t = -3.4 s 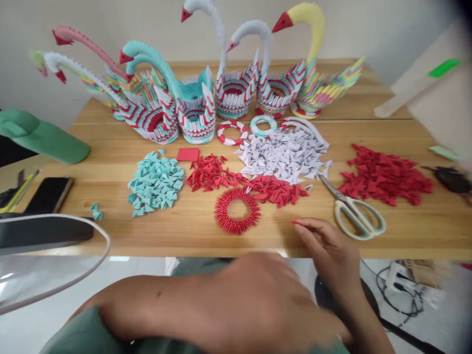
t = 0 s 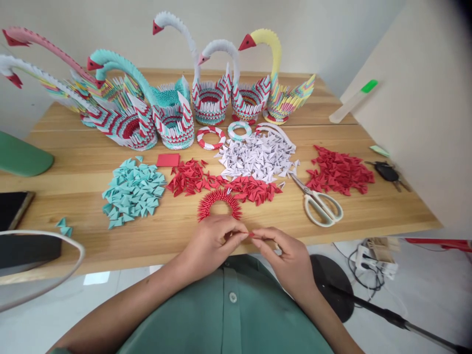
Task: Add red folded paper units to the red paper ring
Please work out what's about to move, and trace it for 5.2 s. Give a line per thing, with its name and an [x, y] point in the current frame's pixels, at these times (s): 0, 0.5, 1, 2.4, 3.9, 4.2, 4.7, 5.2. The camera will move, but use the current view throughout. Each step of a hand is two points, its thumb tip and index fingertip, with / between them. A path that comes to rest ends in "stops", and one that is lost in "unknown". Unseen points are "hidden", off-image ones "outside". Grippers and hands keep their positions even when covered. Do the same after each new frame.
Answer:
red folded paper unit: [251, 234] [245, 234] [237, 236] [241, 233] stops
left hand: [247, 232]/[247, 239] [230, 217]/[231, 220] [224, 228]/[228, 225] [225, 218]/[225, 227] stops
right hand: [255, 238]/[250, 237] [249, 236]/[248, 240] [241, 237]/[242, 239] [246, 237]/[244, 236] stops

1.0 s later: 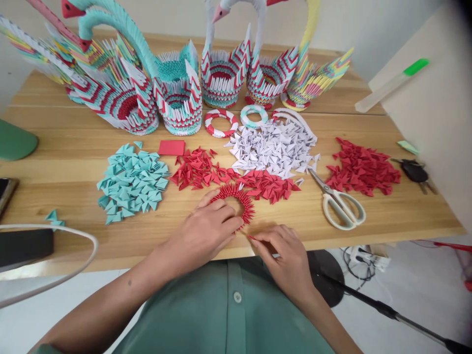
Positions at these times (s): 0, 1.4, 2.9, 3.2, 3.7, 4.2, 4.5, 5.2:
left hand: [237, 230]/[241, 226] [239, 219]/[238, 228] [238, 221]/[237, 231] [239, 222]/[237, 232] [239, 222]/[240, 233] [239, 219]/[239, 231] [239, 219]/[239, 230] [238, 222]/[235, 235]

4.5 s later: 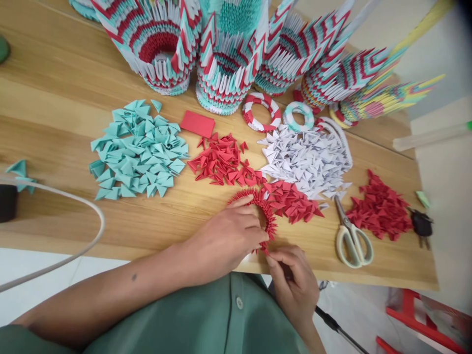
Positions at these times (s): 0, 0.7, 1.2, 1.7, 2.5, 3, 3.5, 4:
red paper ring: [251, 221] [252, 219] [257, 226] [261, 227] [258, 227] [258, 225] [261, 227] [258, 225]
red folded paper unit: [265, 251] [256, 246] [258, 248] [256, 250] hidden hidden hidden hidden
left hand: [263, 238]/[257, 247] [261, 241]/[251, 251] [260, 246]/[263, 247] [263, 243]/[263, 249] [257, 259]/[273, 241] [257, 246]/[274, 239] [260, 253]/[277, 240] [264, 247]/[277, 243]
right hand: [270, 256]/[269, 259] [260, 250]/[261, 255] [264, 251]/[265, 256] [264, 248]/[261, 256] [282, 260]/[277, 254] [281, 257]/[274, 253] [281, 253]/[279, 248] [273, 241]/[269, 237]

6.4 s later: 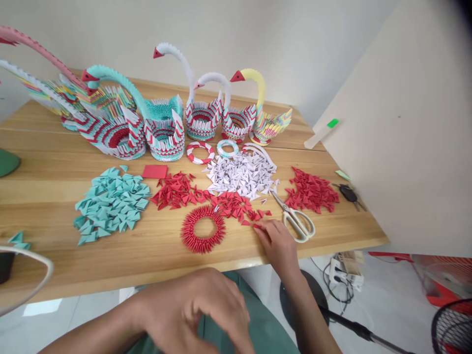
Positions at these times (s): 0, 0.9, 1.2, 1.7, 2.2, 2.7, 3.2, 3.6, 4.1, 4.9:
red folded paper unit: [255, 225] [250, 244] [244, 247] [242, 254] [234, 252] [219, 248] [219, 250] [218, 250] [218, 251] [213, 250]
left hand: outside [247, 247]/[246, 245] [244, 246]/[240, 251] [245, 252]/[240, 257] [213, 238]/[211, 241] [212, 242]/[211, 246] [209, 239]/[211, 244] [208, 238]/[210, 244] stops
right hand: [258, 227]/[255, 226] [255, 241]/[250, 243] [254, 249]/[245, 246] [246, 251]/[246, 252] [239, 255]/[234, 246] [224, 250]/[222, 252] [224, 252]/[224, 254] [225, 252]/[223, 252] [224, 252]/[222, 255] [214, 250]/[218, 248]

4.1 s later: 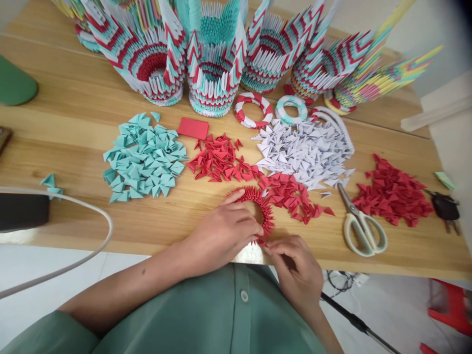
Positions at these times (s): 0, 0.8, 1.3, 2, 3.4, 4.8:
left hand: [261, 232]/[259, 238] [254, 229]/[259, 234] [254, 227]/[259, 236] [255, 232]/[260, 234] [266, 233]/[276, 236] [271, 298]/[279, 303]
right hand: [268, 246]/[268, 251] [260, 244]/[265, 242] [258, 232]/[259, 221] [309, 247]/[309, 238] [271, 232]/[270, 231] [298, 235]/[297, 235]

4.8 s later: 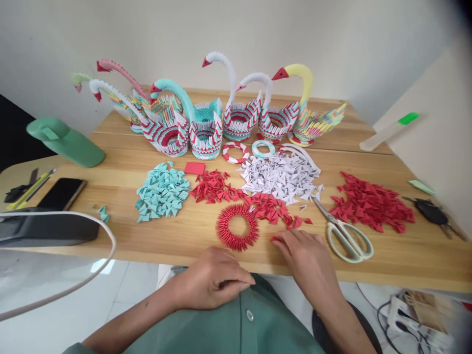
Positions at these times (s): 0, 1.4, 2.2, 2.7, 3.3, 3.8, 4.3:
red folded paper unit: [276, 239] [263, 270] [261, 268] [263, 269] [264, 275] stops
left hand: [247, 281]/[256, 287] [259, 268]/[259, 275] [258, 268]/[258, 273] [257, 265]/[257, 272] [261, 270]/[264, 274] [268, 272]/[262, 282] [268, 275]/[258, 281]
right hand: [275, 238]/[279, 243] [268, 269]/[267, 276] [266, 271]/[261, 268] [270, 271]/[265, 265] [268, 270]/[267, 277] [268, 274]/[267, 280] [268, 277]/[263, 281]

